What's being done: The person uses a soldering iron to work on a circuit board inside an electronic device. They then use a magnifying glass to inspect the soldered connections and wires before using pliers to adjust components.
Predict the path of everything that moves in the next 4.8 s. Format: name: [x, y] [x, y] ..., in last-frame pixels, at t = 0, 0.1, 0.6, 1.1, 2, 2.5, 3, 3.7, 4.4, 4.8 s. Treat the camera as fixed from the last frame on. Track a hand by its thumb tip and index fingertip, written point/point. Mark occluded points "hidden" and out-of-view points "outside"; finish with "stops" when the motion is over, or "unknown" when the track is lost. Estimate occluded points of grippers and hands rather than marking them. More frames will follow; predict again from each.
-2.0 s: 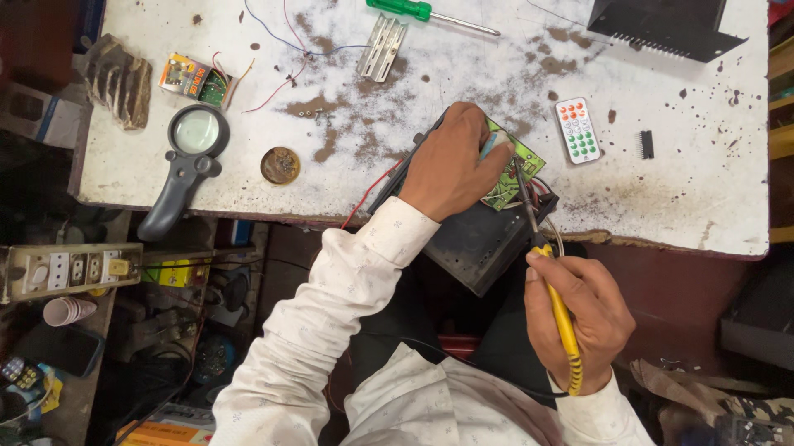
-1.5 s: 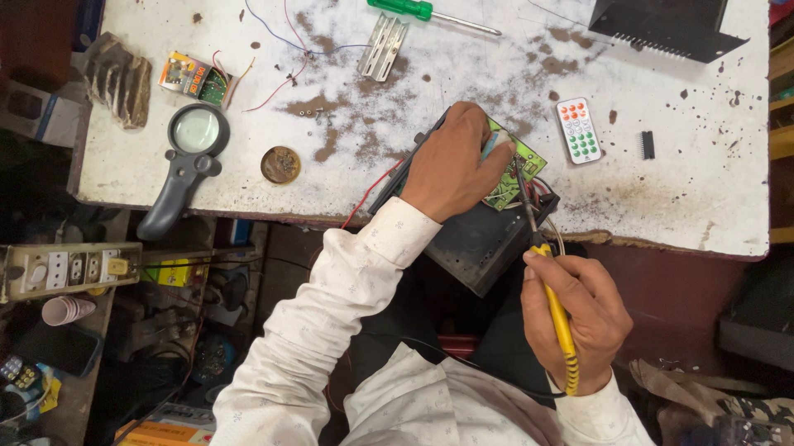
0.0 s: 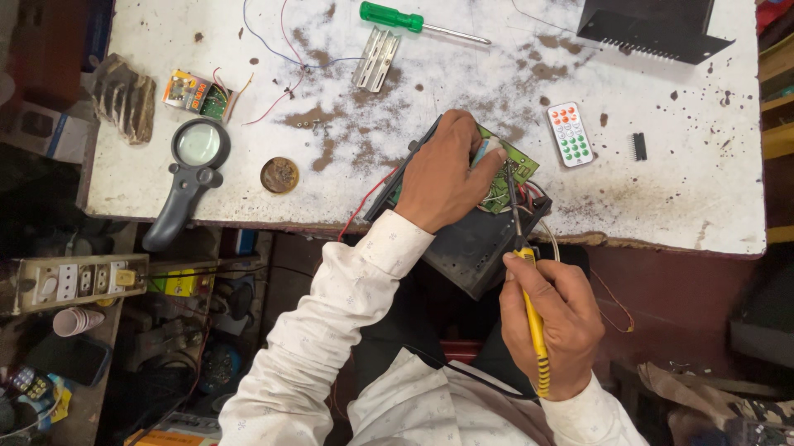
yellow soldering iron: [527, 270] [527, 270] [526, 268] [524, 257] [630, 261] [523, 276] [363, 234] [364, 230] [642, 281] [589, 279]
small solder wire spool: [488, 151] [487, 150] [487, 148] [487, 137] [310, 265] [271, 148] [284, 158] [279, 158] [489, 140] [491, 142]
left hand: [501, 152]/[473, 149] [501, 153]/[473, 151] [499, 152]/[471, 151] [495, 144]/[466, 142] [318, 281]/[315, 268] [284, 147]/[268, 155] [294, 156]/[276, 168] [293, 150]/[275, 159] [505, 146]/[470, 149] [505, 150]/[468, 151]
right hand: [511, 277]/[513, 255] [511, 277]/[512, 255] [512, 274]/[513, 252] [510, 261]/[511, 243] [619, 274]/[626, 261] [523, 284]/[521, 272] [352, 235]/[355, 214] [360, 234]/[365, 212] [643, 287]/[656, 281] [588, 286]/[603, 276]

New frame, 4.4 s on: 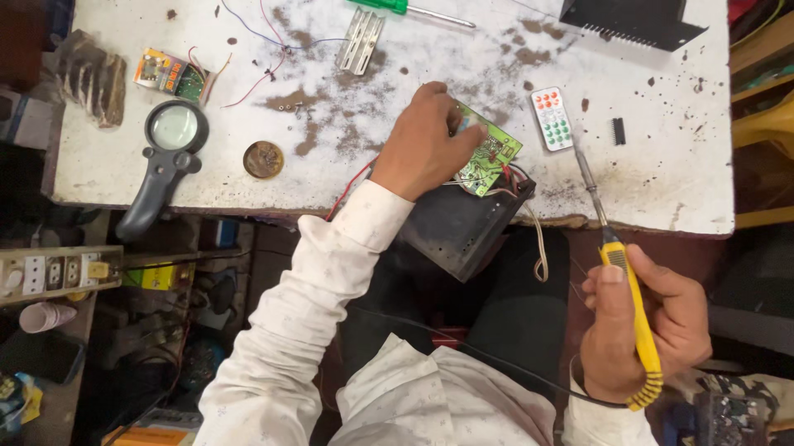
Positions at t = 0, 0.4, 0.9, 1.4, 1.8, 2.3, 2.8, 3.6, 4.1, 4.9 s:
yellow soldering iron: [615, 260] [565, 260] [540, 263] [526, 261] [520, 255] [509, 254] [510, 252] [506, 253] stops
right hand: [616, 265]/[629, 260] [564, 267]/[579, 257] [538, 269]/[553, 253] [520, 260]/[529, 246] [515, 255]/[525, 241] [497, 255]/[503, 234] [495, 257]/[504, 236] stops

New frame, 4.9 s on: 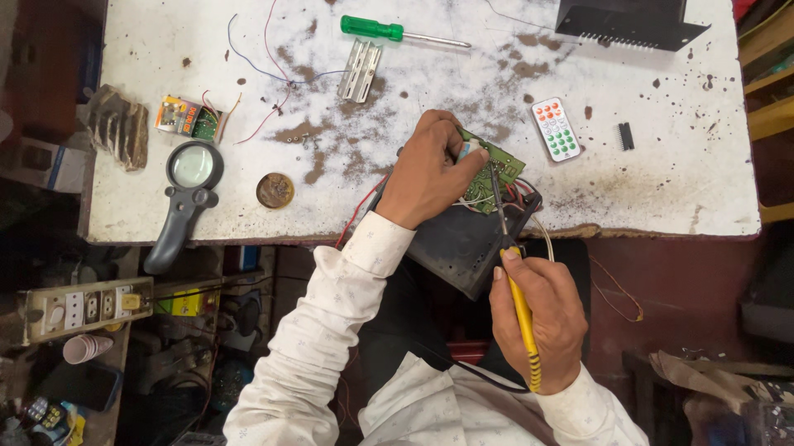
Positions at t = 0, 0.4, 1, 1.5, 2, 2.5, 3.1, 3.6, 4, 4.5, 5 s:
yellow soldering iron: [512, 268] [512, 267] [512, 266] [512, 268] [534, 283] [528, 279] [525, 275] [522, 272] stops
right hand: [500, 274]/[508, 253] [499, 272]/[508, 250] [496, 271]/[507, 251] [498, 274]/[508, 254] [522, 286]/[533, 270] [516, 282]/[526, 265] [514, 279]/[523, 260] [510, 275]/[520, 257] stops

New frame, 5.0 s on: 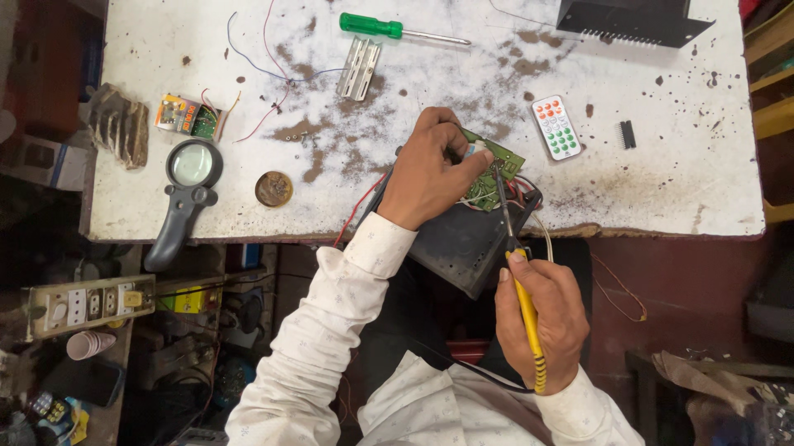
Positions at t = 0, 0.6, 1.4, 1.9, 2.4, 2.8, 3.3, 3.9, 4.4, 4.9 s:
yellow soldering iron: [517, 269] [527, 283] [522, 271] [521, 268] [518, 268] [575, 302] [607, 270] [643, 273] [631, 273] [598, 271]
small solder wire spool: [478, 150] [482, 151] [480, 150] [481, 149] [479, 146] [385, 205] [257, 336] [415, 169] [420, 162] [450, 170]
left hand: [487, 157]/[457, 161] [492, 160]/[461, 162] [492, 158]/[461, 161] [490, 157]/[461, 161] [485, 158]/[457, 164] [392, 232]/[384, 207] [263, 338]/[261, 337] [426, 177]/[415, 171] [433, 170]/[421, 163] [466, 173]/[453, 171]
right hand: [505, 276]/[515, 257] [514, 288]/[524, 270] [510, 277]/[519, 257] [508, 273]/[516, 254] [504, 273]/[514, 255] [571, 303]/[589, 292] [612, 282]/[629, 271] [651, 284]/[664, 277] [638, 280]/[652, 269] [600, 276]/[609, 268]

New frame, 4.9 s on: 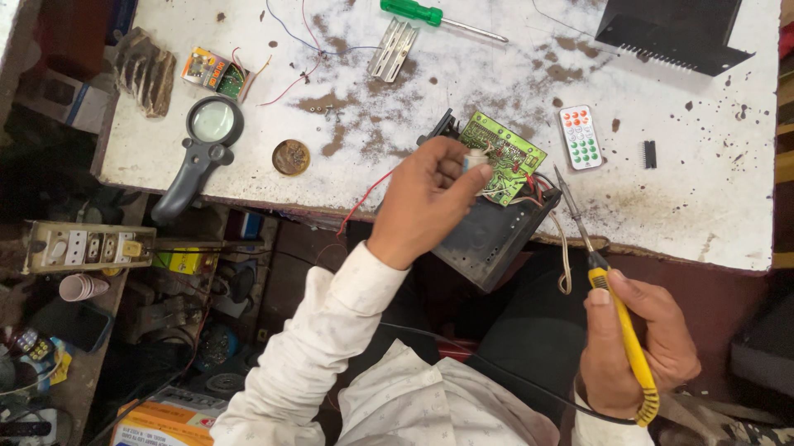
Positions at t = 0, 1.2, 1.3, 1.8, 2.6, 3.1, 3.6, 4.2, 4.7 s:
yellow soldering iron: [603, 285] [616, 243] [632, 249] [693, 282] [762, 271] [710, 225] [690, 206] [675, 197] [673, 192]
small solder wire spool: [474, 162] [340, 112] [347, 121] stops
black magnifying glass: [202, 152] [202, 152] [202, 152] [209, 152] [518, 211] [523, 216] stops
left hand: [488, 170]/[474, 166] [360, 107]/[331, 84] [318, 108]/[290, 83] [238, 154]/[198, 142] [519, 236]/[499, 237] [525, 249]/[529, 223] stops
right hand: [605, 290]/[615, 283] [630, 273]/[626, 253] [641, 273]/[642, 251] [737, 306]/[708, 285] outside/[764, 284] [735, 230]/[715, 229] [715, 206]/[692, 210] [697, 192]/[672, 196] [692, 187]/[669, 192]

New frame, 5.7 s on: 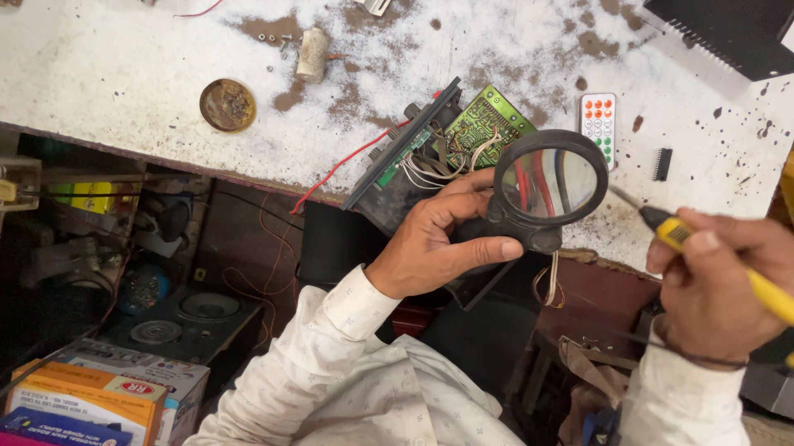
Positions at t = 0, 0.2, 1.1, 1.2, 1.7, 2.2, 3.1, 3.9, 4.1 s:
yellow soldering iron: [680, 235] [646, 258] [604, 273] [600, 273] [603, 270] [604, 272] [654, 228] [665, 214] [664, 214]
right hand: [701, 236]/[691, 236] [666, 258]/[665, 247] [599, 260]/[606, 237] [596, 257]/[603, 235] [595, 260]/[602, 234] [606, 263]/[613, 239] [674, 227]/[652, 224] [686, 217]/[659, 214] [685, 216]/[657, 213]

